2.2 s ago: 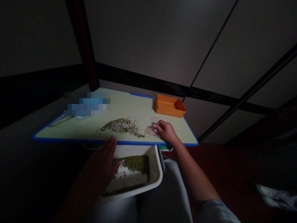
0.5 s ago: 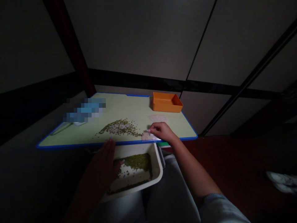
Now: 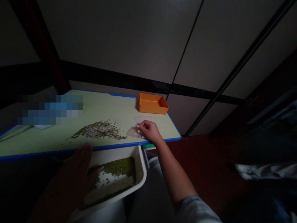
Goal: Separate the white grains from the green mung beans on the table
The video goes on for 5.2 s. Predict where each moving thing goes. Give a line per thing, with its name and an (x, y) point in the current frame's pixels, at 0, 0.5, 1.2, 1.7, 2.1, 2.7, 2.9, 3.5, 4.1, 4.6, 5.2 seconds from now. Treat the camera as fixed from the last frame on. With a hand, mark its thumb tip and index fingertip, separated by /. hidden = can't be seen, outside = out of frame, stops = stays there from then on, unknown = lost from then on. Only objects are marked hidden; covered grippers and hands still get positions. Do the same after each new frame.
small clear pinkish plastic scraper: (134, 131) (134, 134) (134, 134) (134, 137) (134, 136) (134, 136) (135, 135) (132, 137) (140, 134) (139, 133) (138, 133)
right hand: (138, 126)/(142, 130) (137, 129)/(141, 132) (137, 130)/(140, 132) (136, 132)/(140, 134) (136, 131)/(141, 134) (136, 130)/(140, 134) (138, 130)/(142, 133) (135, 131)/(139, 135) (145, 129)/(148, 133) (144, 129)/(147, 133) (141, 128)/(144, 132)

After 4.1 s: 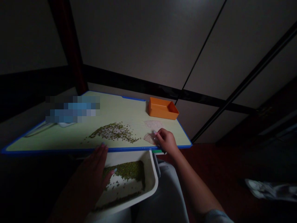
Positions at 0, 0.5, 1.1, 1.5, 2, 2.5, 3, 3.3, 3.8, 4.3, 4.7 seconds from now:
small clear pinkish plastic scraper: (150, 138) (150, 137) (148, 137) (147, 135) (149, 130) (153, 128) (143, 133) (142, 136) (147, 139) (149, 141) (146, 142)
right hand: (155, 133)/(157, 137) (155, 133)/(157, 137) (151, 132)/(154, 136) (151, 131)/(153, 134) (154, 127)/(156, 129) (158, 125)/(160, 127) (147, 128)/(149, 131) (146, 131)/(148, 133) (153, 134)/(155, 138) (153, 136)/(156, 139) (151, 137)/(154, 141)

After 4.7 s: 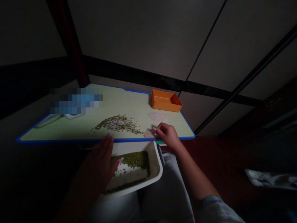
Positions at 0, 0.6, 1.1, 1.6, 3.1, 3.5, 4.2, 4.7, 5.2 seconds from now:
small clear pinkish plastic scraper: (150, 133) (149, 132) (147, 133) (151, 131) (152, 125) (154, 121) (145, 127) (148, 129) (147, 132)
right hand: (154, 129)/(157, 133) (153, 127)/(155, 131) (150, 129)/(154, 132) (156, 126)/(159, 130) (156, 121)/(159, 124) (158, 117)/(161, 119) (147, 122)/(150, 123) (148, 125)/(151, 127) (148, 127)/(150, 129)

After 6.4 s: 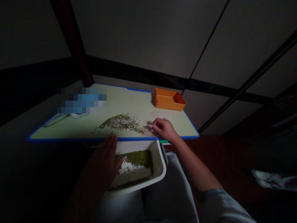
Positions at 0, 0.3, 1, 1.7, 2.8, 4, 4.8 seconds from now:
small clear pinkish plastic scraper: (148, 131) (149, 129) (152, 127) (153, 122) (149, 125) (149, 125) (148, 128)
right hand: (150, 126)/(154, 129) (152, 125)/(155, 128) (156, 122)/(159, 126) (157, 118)/(160, 119) (152, 120)/(154, 123) (151, 121)/(153, 124) (151, 122)/(154, 125)

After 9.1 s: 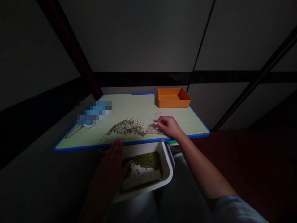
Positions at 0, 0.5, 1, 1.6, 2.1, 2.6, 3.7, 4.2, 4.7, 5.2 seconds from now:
small clear pinkish plastic scraper: (152, 129) (153, 126) (152, 129) (153, 129) (151, 132) (152, 131) (145, 140) (150, 137) (152, 137) (156, 132)
right hand: (155, 123)/(158, 126) (156, 121)/(159, 124) (154, 124)/(157, 127) (156, 124)/(159, 126) (152, 127)/(156, 128) (153, 126)/(157, 129) (146, 144)/(148, 145) (151, 140)/(154, 141) (154, 140)/(154, 139) (157, 133)/(162, 136)

